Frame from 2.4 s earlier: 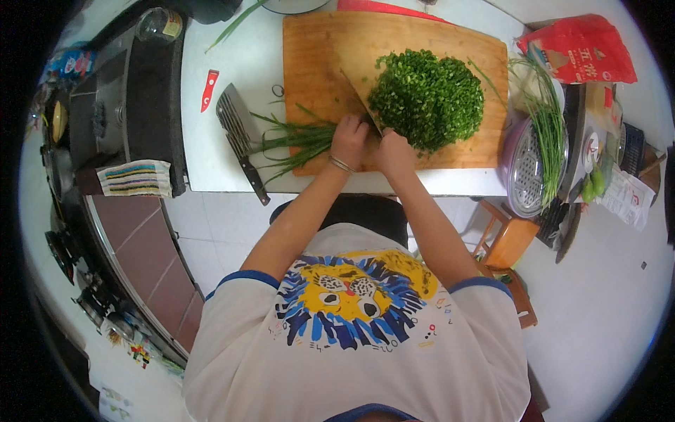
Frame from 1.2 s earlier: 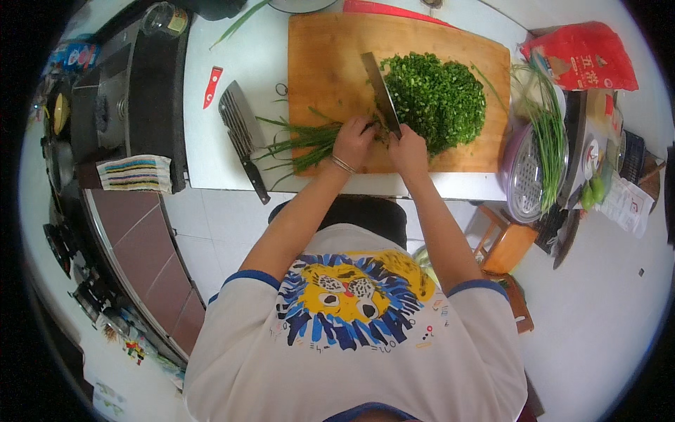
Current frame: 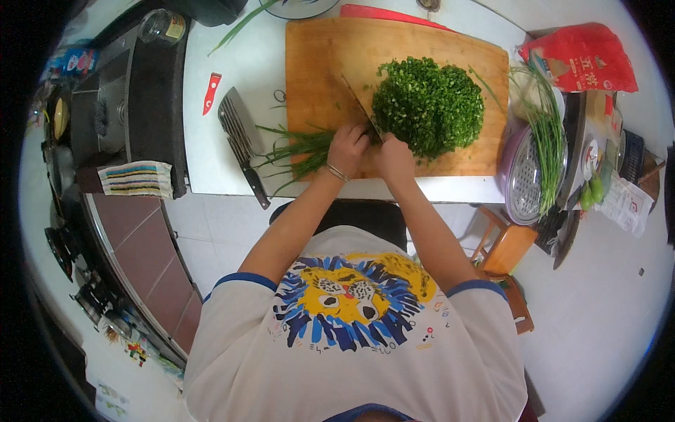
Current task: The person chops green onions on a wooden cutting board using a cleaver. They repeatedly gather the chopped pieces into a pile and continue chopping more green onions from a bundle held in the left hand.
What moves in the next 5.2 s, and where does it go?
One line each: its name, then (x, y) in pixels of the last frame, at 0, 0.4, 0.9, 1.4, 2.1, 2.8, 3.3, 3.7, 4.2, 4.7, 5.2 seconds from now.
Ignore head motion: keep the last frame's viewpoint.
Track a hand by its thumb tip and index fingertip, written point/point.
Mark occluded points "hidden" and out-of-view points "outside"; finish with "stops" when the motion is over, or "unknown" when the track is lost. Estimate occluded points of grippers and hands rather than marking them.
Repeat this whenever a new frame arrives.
steel cleaver: (364, 108) (384, 112) (371, 100) (375, 116) (372, 117) (364, 111) (388, 110) (375, 98) (375, 117) (373, 120) (381, 100)
right hand: (383, 146)/(387, 146) (396, 152)/(401, 155) (387, 140)/(391, 139) (392, 155)/(396, 156) (390, 157)/(394, 156) (384, 155)/(387, 152) (398, 151)/(402, 153) (388, 137)/(392, 137) (390, 156)/(394, 155) (391, 160)/(395, 160) (393, 141)/(398, 142)

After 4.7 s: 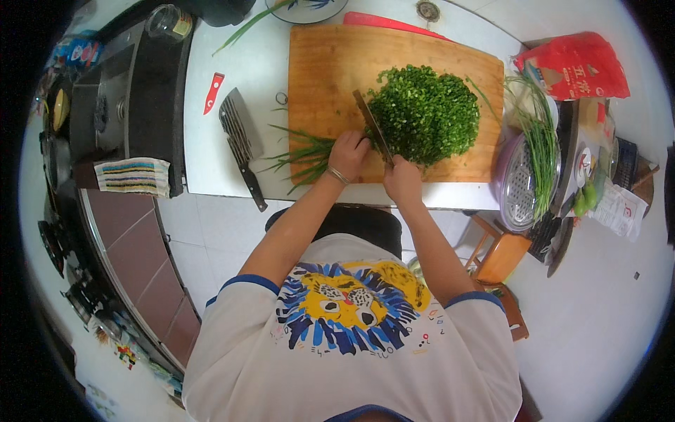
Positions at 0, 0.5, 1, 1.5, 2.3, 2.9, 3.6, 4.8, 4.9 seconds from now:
steel cleaver: (372, 126) (381, 107) (377, 125) (381, 113) (370, 125) (382, 117) (378, 107) (364, 96) (376, 93)
right hand: (389, 166)/(392, 166) (391, 147)/(395, 149) (392, 165)/(396, 165) (391, 153)/(395, 154) (386, 167)/(390, 166) (396, 158)/(400, 160) (389, 148)/(393, 149) (378, 139)/(382, 140) (385, 137)/(389, 138)

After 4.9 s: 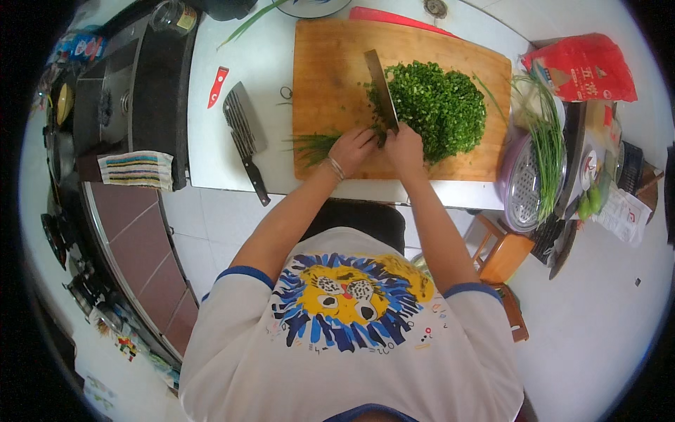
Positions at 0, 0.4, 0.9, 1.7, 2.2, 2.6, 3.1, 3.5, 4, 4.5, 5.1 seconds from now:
steel cleaver: (382, 90) (380, 117) (382, 117) (380, 99) (369, 109) (387, 111) (379, 119) (381, 103) (366, 97) (420, 111) (401, 114)
bunch of green onions: (321, 146) (325, 140) (324, 141) (323, 140) (320, 142) (329, 140) (328, 142) (326, 142) (324, 142) (335, 141) (321, 142)
left hand: (368, 147)/(377, 137) (372, 144)/(378, 135) (370, 144)/(377, 135) (369, 145)/(375, 135) (365, 146)/(372, 136) (373, 142)/(380, 131) (370, 144)/(375, 135) (367, 145)/(374, 136) (367, 146)/(372, 137) (392, 142)/(391, 137) (370, 135)/(366, 128)
right hand: (390, 134)/(395, 135) (396, 157)/(399, 157) (396, 158)/(399, 159) (392, 144)/(397, 145) (390, 152)/(393, 150) (398, 153)/(402, 155) (394, 160)/(397, 160) (392, 145)/(398, 147) (383, 142)/(388, 142) (416, 155)/(417, 157) (404, 159)/(407, 163)

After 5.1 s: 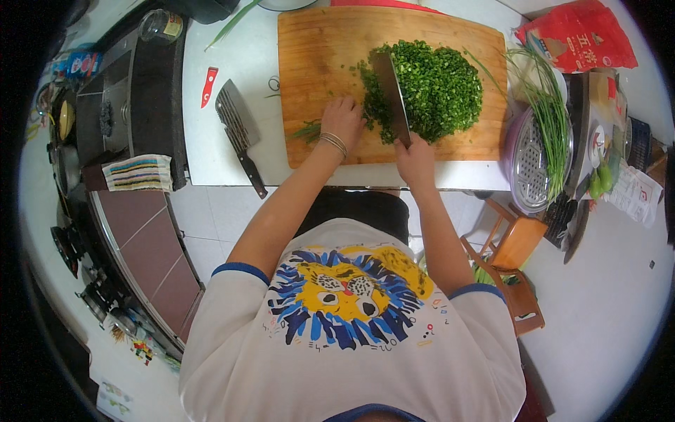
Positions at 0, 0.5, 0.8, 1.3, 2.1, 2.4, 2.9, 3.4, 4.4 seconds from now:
steel cleaver: (391, 95) (367, 108) (362, 109) (375, 93) (373, 95) (369, 103) (370, 92) (367, 79) (375, 82)
left hand: (362, 119)/(357, 112) (357, 128)/(358, 120) (354, 129)/(358, 122) (363, 127)/(370, 118) stops
right hand: (398, 140)/(403, 144) (382, 149)/(388, 152) (379, 151)/(383, 151) (391, 133)/(397, 135) (388, 133)/(395, 135) (387, 141)/(394, 141) (389, 132)/(392, 131) (379, 118)/(385, 117) (388, 124)/(392, 123)

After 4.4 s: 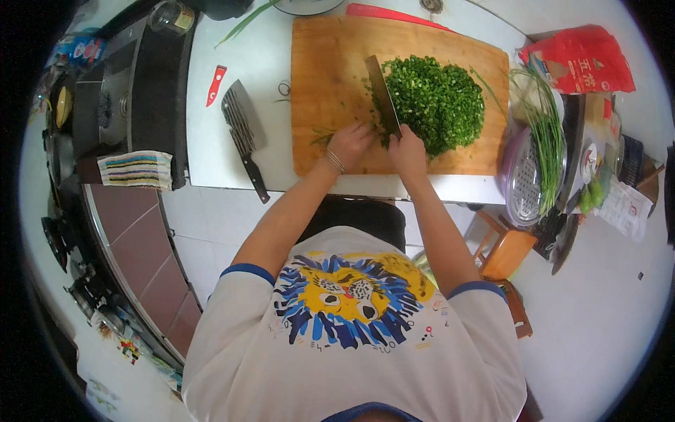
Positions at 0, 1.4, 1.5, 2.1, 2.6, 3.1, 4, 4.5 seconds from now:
steel cleaver: (383, 95) (383, 100) (381, 108) (375, 105) (375, 93) (364, 107) (377, 92) (373, 108)
bunch of green onions: (327, 137) (333, 135) (333, 136) (332, 135) (372, 133) (373, 131) (378, 134) (379, 132)

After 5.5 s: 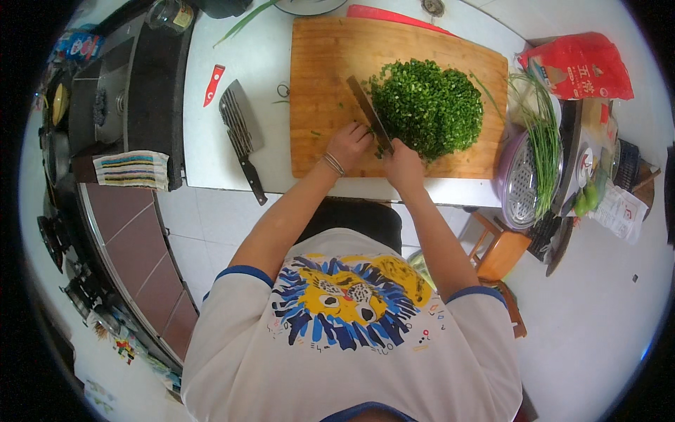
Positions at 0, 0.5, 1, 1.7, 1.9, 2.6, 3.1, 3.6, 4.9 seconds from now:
steel cleaver: (370, 113) (369, 108) (367, 93) (363, 92) (373, 103) (373, 110) (359, 105) (363, 115) (366, 108)
right hand: (389, 154)/(393, 151) (385, 146)/(390, 145) (382, 136)/(386, 136) (381, 135)/(385, 133) (390, 144)/(394, 142) (392, 150)/(395, 146) (383, 147)/(385, 143) (385, 154)/(388, 151) (384, 148)/(390, 147)

